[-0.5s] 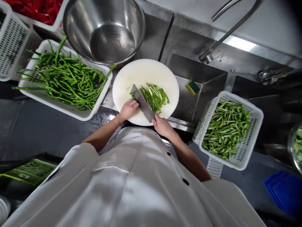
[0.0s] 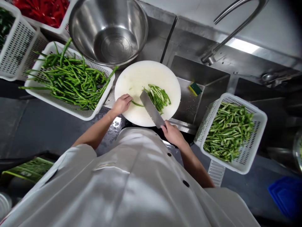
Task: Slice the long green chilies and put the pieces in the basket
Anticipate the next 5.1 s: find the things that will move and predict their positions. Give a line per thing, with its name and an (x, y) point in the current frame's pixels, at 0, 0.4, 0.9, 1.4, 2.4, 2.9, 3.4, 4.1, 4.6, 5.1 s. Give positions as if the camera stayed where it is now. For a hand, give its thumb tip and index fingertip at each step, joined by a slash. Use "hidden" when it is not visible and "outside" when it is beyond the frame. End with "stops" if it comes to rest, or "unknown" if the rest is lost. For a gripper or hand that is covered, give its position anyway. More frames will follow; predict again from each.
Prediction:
steel cleaver: (152, 109) (141, 105) (143, 107) (140, 106) (150, 112) (144, 105) (151, 109) (150, 109) (146, 106) (154, 106)
long green chili: (136, 103) (133, 102) (131, 101) (129, 102) (139, 106) (138, 106) (131, 98) (137, 103) (135, 103) hidden
long green chili: (111, 76) (111, 76) (111, 76) (111, 76) (111, 76) (111, 76) (111, 76) (111, 76) (111, 76) (124, 85)
left hand: (130, 101)/(133, 101) (130, 104)/(134, 105) (129, 106)/(132, 108) (128, 103)/(130, 105) (137, 106)/(140, 106) (136, 107)/(140, 108) (130, 98)/(132, 100) (135, 104)/(137, 105) (132, 99)/(133, 102) (123, 85)/(122, 85)
right hand: (162, 126)/(163, 123) (155, 123)/(156, 120) (157, 125)/(158, 121) (151, 123)/(152, 119) (160, 129)/(160, 128) (156, 122)/(155, 120) (160, 125)/(160, 124) (162, 127)/(163, 124) (157, 122)/(157, 117) (162, 121)/(162, 120)

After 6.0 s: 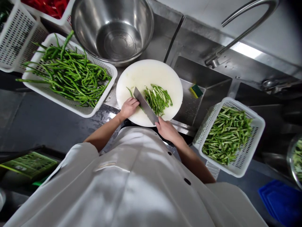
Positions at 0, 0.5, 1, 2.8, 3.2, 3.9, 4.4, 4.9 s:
steel cleaver: (146, 107) (142, 103) (140, 99) (154, 100) (155, 107) (157, 111) (153, 105) (145, 106)
long green chili: hidden hidden hidden hidden (128, 91) (135, 100) stops
left hand: (136, 104)/(139, 106) (132, 98)/(135, 99) (130, 99)/(134, 100) (76, 82)/(73, 81) (113, 91)/(118, 89) (137, 103)/(141, 103) (137, 105)/(141, 106) (133, 105)/(137, 105)
right hand: (157, 123)/(157, 120) (152, 119)/(153, 115) (148, 116)/(149, 113) (160, 118)/(161, 115) (162, 124)/(162, 122) (165, 129)/(167, 125) (161, 125)/(164, 121) (157, 125)/(159, 122)

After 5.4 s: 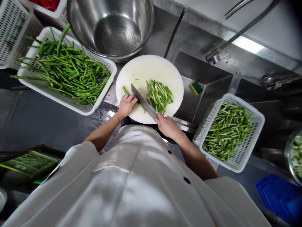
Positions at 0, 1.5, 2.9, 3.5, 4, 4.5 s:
steel cleaver: (145, 103) (138, 94) (161, 94) (162, 103) (173, 105) (244, 144)
pile of sliced green chilies: (159, 95) (159, 95) (157, 89) (159, 87) (179, 87) (256, 129)
left hand: (134, 101)/(137, 101) (132, 95)/(135, 97) (164, 105)/(157, 89) (162, 101)/(157, 92) (178, 103)/(175, 92) (234, 134)/(237, 128)
right hand: (155, 120)/(156, 115) (149, 113)/(150, 109) (168, 114)/(167, 111) (161, 117)/(161, 119) (171, 121)/(170, 124) (230, 156)/(228, 158)

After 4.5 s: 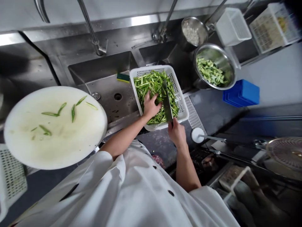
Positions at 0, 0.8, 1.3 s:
steel cleaver: (168, 105) (97, 111) (56, 130)
few leftover chili slices: (66, 112) (66, 112) (32, 126)
left hand: (160, 102)/(158, 96) (48, 128)/(39, 125) (47, 120)/(43, 116)
right hand: (168, 123)/(169, 125) (105, 123)/(112, 123) (73, 142)/(79, 141)

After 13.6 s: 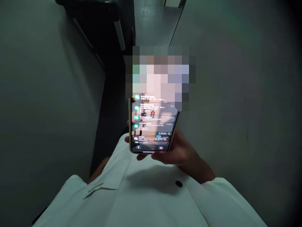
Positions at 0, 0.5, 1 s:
smartphone: (153, 110) (155, 111) (146, 104)
right hand: (156, 158)/(143, 115) (157, 131)/(148, 107) (145, 123)/(144, 104)

